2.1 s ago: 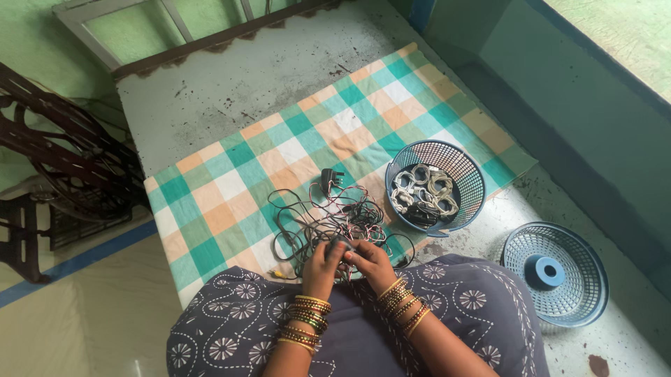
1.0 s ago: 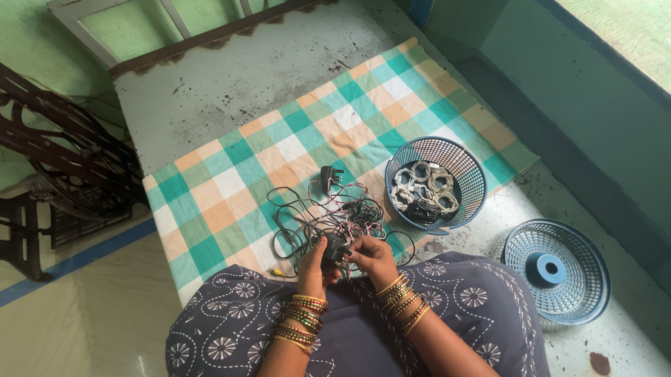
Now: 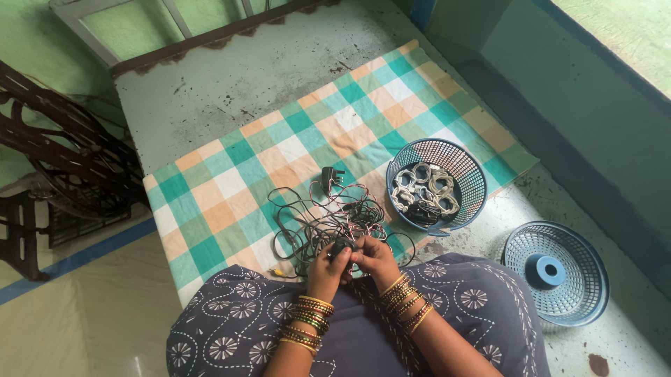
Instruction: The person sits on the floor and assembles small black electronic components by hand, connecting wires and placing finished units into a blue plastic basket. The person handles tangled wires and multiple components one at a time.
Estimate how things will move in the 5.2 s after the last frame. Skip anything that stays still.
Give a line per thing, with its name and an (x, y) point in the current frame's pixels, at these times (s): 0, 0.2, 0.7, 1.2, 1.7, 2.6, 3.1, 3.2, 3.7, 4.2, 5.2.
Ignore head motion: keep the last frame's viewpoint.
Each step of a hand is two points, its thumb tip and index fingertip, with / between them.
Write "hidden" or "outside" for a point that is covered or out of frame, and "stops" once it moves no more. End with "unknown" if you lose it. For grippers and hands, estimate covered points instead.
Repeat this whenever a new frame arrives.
left hand: (347, 248)/(350, 251) (335, 247)/(342, 256) (322, 247)/(336, 256) (322, 241)/(349, 268) (338, 244)/(346, 254) (327, 244)/(347, 260) (344, 245)/(343, 247) (340, 244)/(342, 248) (328, 241)/(337, 253) (326, 241)/(337, 257) (325, 238)/(338, 242)
right hand: (352, 255)/(357, 252) (349, 258)/(351, 255) (347, 260)/(347, 254) (354, 262)/(343, 252) (350, 256)/(355, 255) (353, 262)/(340, 248) (352, 253)/(353, 252) (352, 254)/(352, 251) (350, 252)/(349, 254) (351, 256)/(352, 242) (350, 254)/(343, 252)

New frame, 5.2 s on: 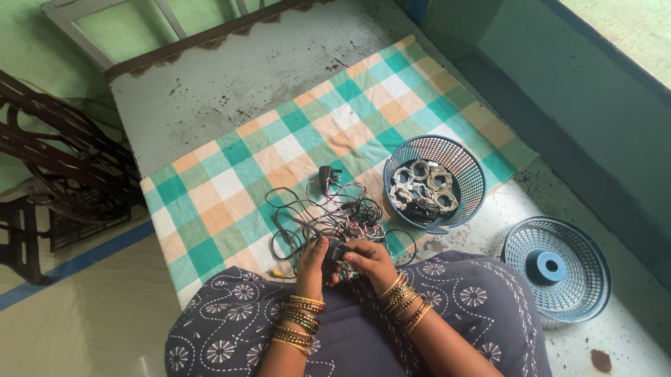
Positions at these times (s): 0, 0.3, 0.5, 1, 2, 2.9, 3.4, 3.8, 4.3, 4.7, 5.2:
black power adapter with wound cord: (332, 257) (332, 258) (332, 258) (340, 270) (334, 257) (349, 264) (351, 266) (345, 271) (334, 262) (342, 248) (344, 246)
left hand: (321, 239)/(335, 242) (320, 239)/(337, 246) (321, 240)/(336, 250) (340, 248)/(347, 268) (325, 238)/(332, 247) (352, 255)/(360, 258) (347, 262)/(350, 258) (342, 260)/(355, 261) (323, 241)/(336, 245) (328, 246)/(335, 230) (352, 262)/(338, 232)
right hand: (348, 255)/(341, 252) (348, 255)/(342, 252) (350, 256)/(344, 255) (357, 267)/(360, 258) (356, 247)/(353, 249) (363, 243)/(368, 228) (352, 260)/(346, 249) (346, 272)/(335, 267) (335, 280)/(329, 268) (345, 260)/(356, 246) (359, 255)/(362, 243)

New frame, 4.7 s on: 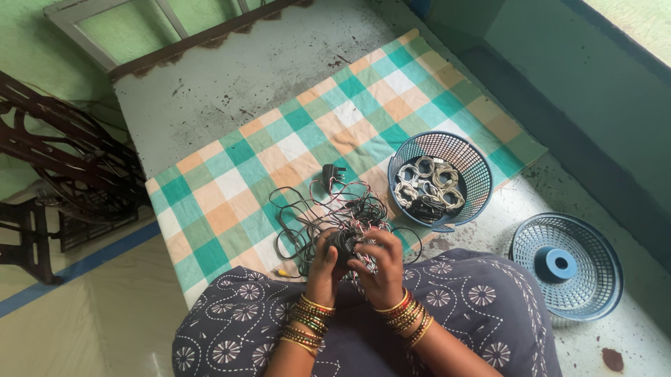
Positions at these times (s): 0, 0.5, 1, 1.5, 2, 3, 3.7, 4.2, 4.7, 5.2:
black power adapter with wound cord: (344, 248) (347, 247) (344, 253) (342, 252) (340, 251) (343, 253) (348, 254) (350, 255) (335, 253) (351, 266)
left hand: (330, 247)/(338, 229) (354, 262)/(340, 232) (364, 267)/(346, 238) (359, 263)/(345, 235) (359, 262)/(341, 234) (357, 265)/(346, 237) (360, 269)/(350, 239) (362, 267)/(354, 243) (344, 252)/(333, 239) (360, 269)/(345, 235)
right hand: (348, 261)/(358, 247) (361, 255)/(365, 243) (358, 261)/(369, 252) (357, 262)/(357, 248) (356, 261)/(356, 247) (363, 259)/(369, 254) (360, 255)/(363, 248) (364, 253)/(368, 245) (348, 268)/(355, 238) (354, 282)/(353, 240)

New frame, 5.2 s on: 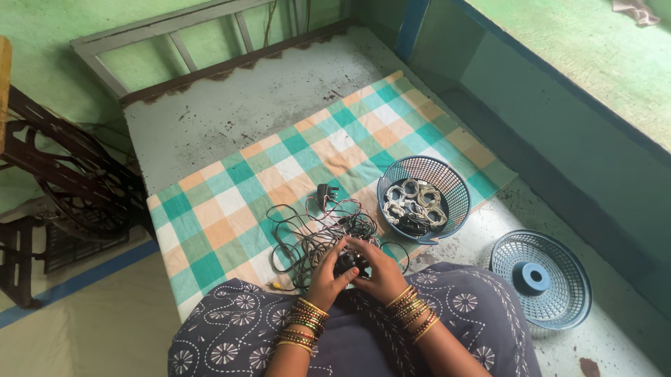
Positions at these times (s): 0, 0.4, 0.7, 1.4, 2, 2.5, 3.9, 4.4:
black power adapter with wound cord: (349, 264) (417, 208) (448, 210) (439, 210) (437, 211) (443, 212) stops
left hand: (357, 269)/(343, 238) (342, 254)/(338, 239) (337, 251)/(337, 244) (335, 250)/(337, 245) (321, 246)/(326, 242) (311, 252)/(301, 248) (306, 257)/(295, 245) (338, 251)/(359, 260)
right hand: (352, 279)/(351, 240) (410, 215)/(423, 197) (440, 206)/(451, 201) (436, 213)/(437, 200) (421, 212)/(431, 196) (355, 307)/(349, 295) (359, 270)/(364, 264) (366, 275)/(360, 276)

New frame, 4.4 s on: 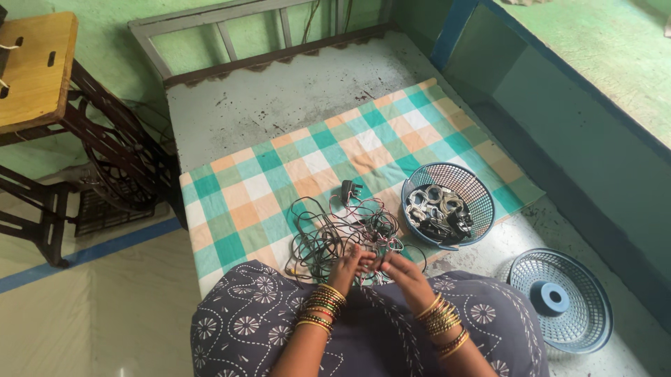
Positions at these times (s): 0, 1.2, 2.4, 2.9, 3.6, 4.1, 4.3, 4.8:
left hand: (356, 245)/(374, 257) (392, 283)/(382, 285) (344, 234)/(352, 247) (384, 292)/(376, 288) (360, 245)/(356, 241) (329, 232)/(330, 232) (324, 230)/(325, 228) (374, 268)/(373, 262)
right hand: (382, 269)/(376, 270) (382, 251)/(376, 251) (400, 243)/(398, 235) (377, 261)/(376, 261) (435, 253)/(428, 257) (414, 245)/(406, 247) (408, 238)/(403, 235) (374, 258)/(377, 255)

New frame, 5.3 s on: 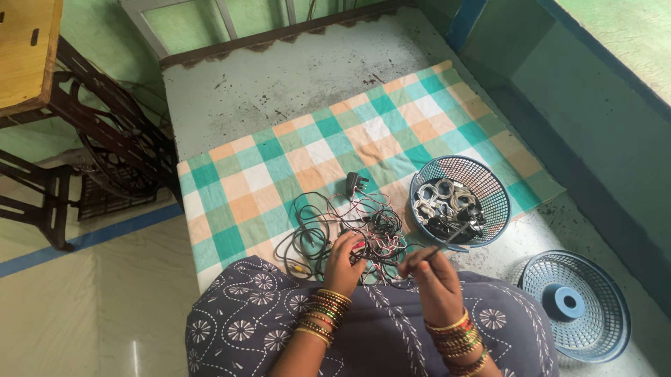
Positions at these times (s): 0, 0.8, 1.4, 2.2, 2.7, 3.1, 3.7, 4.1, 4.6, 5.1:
black plug adapter with loose cord: (353, 183) (353, 183) (353, 183) (350, 187) (353, 175) (363, 216) (441, 255) (399, 246) (374, 260) (423, 271)
tangled bunch of wires: (348, 236) (351, 237) (351, 239) (336, 245) (333, 241) (332, 251) (352, 253) (351, 250) (349, 243) (357, 247)
left hand: (364, 261)/(359, 234) (299, 232)/(306, 226) (312, 230)/(312, 226) (357, 260)/(358, 242) (348, 239)/(335, 227) (354, 244)/(342, 224) (354, 247)/(350, 246) (336, 237)/(336, 236) (374, 274)/(362, 275) (344, 237)/(344, 240)
right hand: (422, 264)/(415, 265) (409, 252)/(404, 253) (371, 271)/(367, 270) (351, 183)/(353, 179) (341, 180)/(346, 170) (358, 232)/(360, 204) (450, 271)/(470, 253) (415, 253)/(413, 238) (377, 274)/(382, 271) (451, 253)/(447, 261)

